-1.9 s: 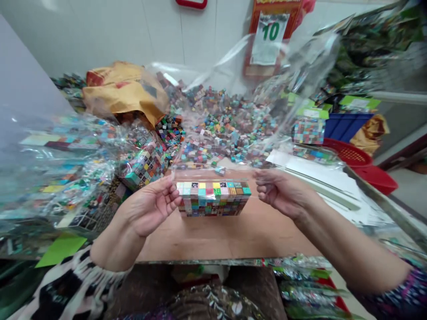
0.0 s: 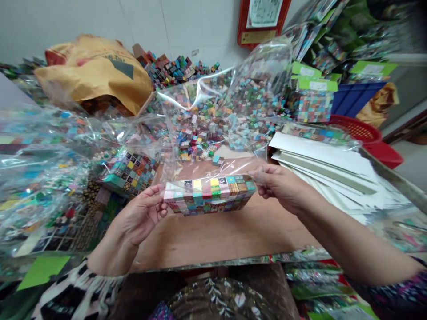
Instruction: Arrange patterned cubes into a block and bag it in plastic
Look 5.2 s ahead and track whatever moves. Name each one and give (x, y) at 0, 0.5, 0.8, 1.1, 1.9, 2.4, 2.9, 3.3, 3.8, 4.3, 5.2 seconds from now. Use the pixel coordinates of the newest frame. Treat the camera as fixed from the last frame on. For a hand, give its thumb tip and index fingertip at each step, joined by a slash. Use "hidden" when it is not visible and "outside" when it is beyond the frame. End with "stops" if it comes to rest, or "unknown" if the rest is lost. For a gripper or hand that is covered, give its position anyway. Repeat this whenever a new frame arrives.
clear plastic bag: (213, 124) (215, 130) (215, 130) (215, 130) (216, 131) (215, 134) (213, 134) (214, 134) (213, 135) (214, 138) (216, 141)
right hand: (244, 173)/(260, 181) (247, 173)/(254, 181) (248, 174)/(252, 180) (250, 173)/(253, 179) (247, 172)/(246, 177) (245, 176)/(244, 180) (253, 180)/(253, 188) (253, 181)/(253, 186) (252, 183)/(256, 190) (251, 184)/(257, 195) (247, 183)/(249, 186)

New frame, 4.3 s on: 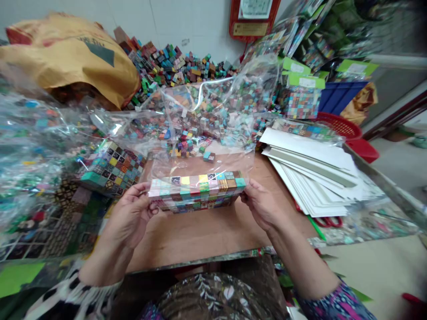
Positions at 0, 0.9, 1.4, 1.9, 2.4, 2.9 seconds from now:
clear plastic bag: (202, 133) (204, 136) (205, 137) (205, 137) (205, 142) (205, 143)
left hand: (160, 197)/(150, 188) (160, 196)/(152, 189) (157, 186)/(160, 194) (157, 191)/(158, 191) (160, 191)/(158, 190) (155, 191)/(156, 190)
right hand: (239, 180)/(246, 191) (236, 179)/(238, 182) (236, 180)/(236, 181) (236, 180)/(237, 182) (235, 181)/(238, 184) (234, 181)/(242, 187)

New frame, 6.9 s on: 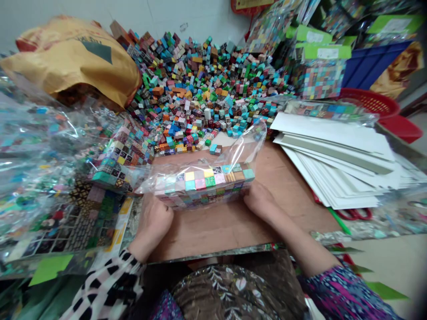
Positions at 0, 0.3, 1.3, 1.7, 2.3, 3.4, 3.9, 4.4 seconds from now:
left hand: (170, 205)/(174, 195) (170, 204)/(177, 192) (166, 201)/(167, 193) (187, 198)/(178, 183) (192, 203)/(188, 198) (181, 189)/(168, 174) unknown
right hand: (247, 195)/(237, 188) (247, 196)/(241, 188) (248, 183)/(243, 180) (225, 193)/(229, 169) (222, 200)/(223, 182) (226, 188)/(232, 166) (223, 196)/(223, 178) (226, 201)/(224, 185)

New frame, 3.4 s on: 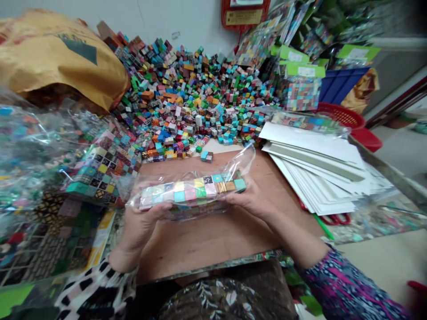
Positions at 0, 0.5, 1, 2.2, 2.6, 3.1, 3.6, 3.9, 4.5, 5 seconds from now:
clear plastic bag: (192, 187) (192, 187) (193, 188) (193, 190) (193, 190) (195, 192) (195, 193) (196, 192) (200, 194) (200, 195)
block of patterned cubes: (191, 196) (192, 196) (193, 196) (192, 197) (193, 197) (194, 197) (195, 197) (196, 197) (201, 196) (202, 197)
right hand: (218, 199)/(224, 176) (215, 207)/(215, 188) (218, 212)/(215, 194) (237, 202)/(234, 199) (236, 202)/(233, 199) (228, 199)/(231, 202) (225, 199)/(228, 206) (233, 200)/(234, 200) (216, 211)/(214, 198) (216, 211)/(214, 200)

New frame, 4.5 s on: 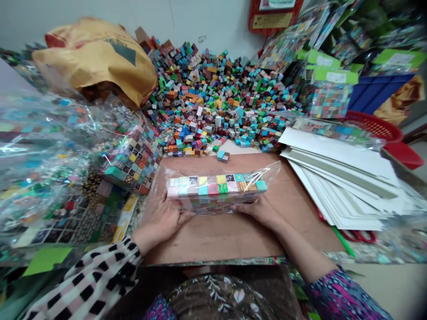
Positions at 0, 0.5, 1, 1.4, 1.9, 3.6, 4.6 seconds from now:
left hand: (194, 212)/(188, 212) (182, 209)/(170, 163) (188, 195)/(186, 182) (197, 199)/(195, 199) (191, 205)/(192, 202) (194, 209)/(187, 213) (179, 205)/(180, 200)
right hand: (231, 207)/(229, 195) (231, 207)/(229, 197) (231, 208)/(230, 196) (231, 208)/(230, 197) (231, 208)/(231, 194) (236, 209)/(234, 195) (250, 201)/(250, 198)

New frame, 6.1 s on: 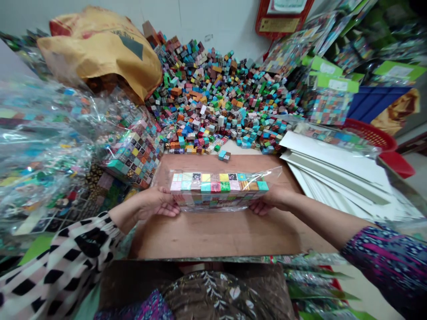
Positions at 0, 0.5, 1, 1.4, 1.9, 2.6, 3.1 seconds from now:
right hand: (241, 199)/(249, 204) (243, 200)/(247, 204) (249, 201)/(252, 207) (281, 156)/(269, 158) (266, 172)/(266, 180) (273, 174)/(271, 173) (240, 192)/(250, 177)

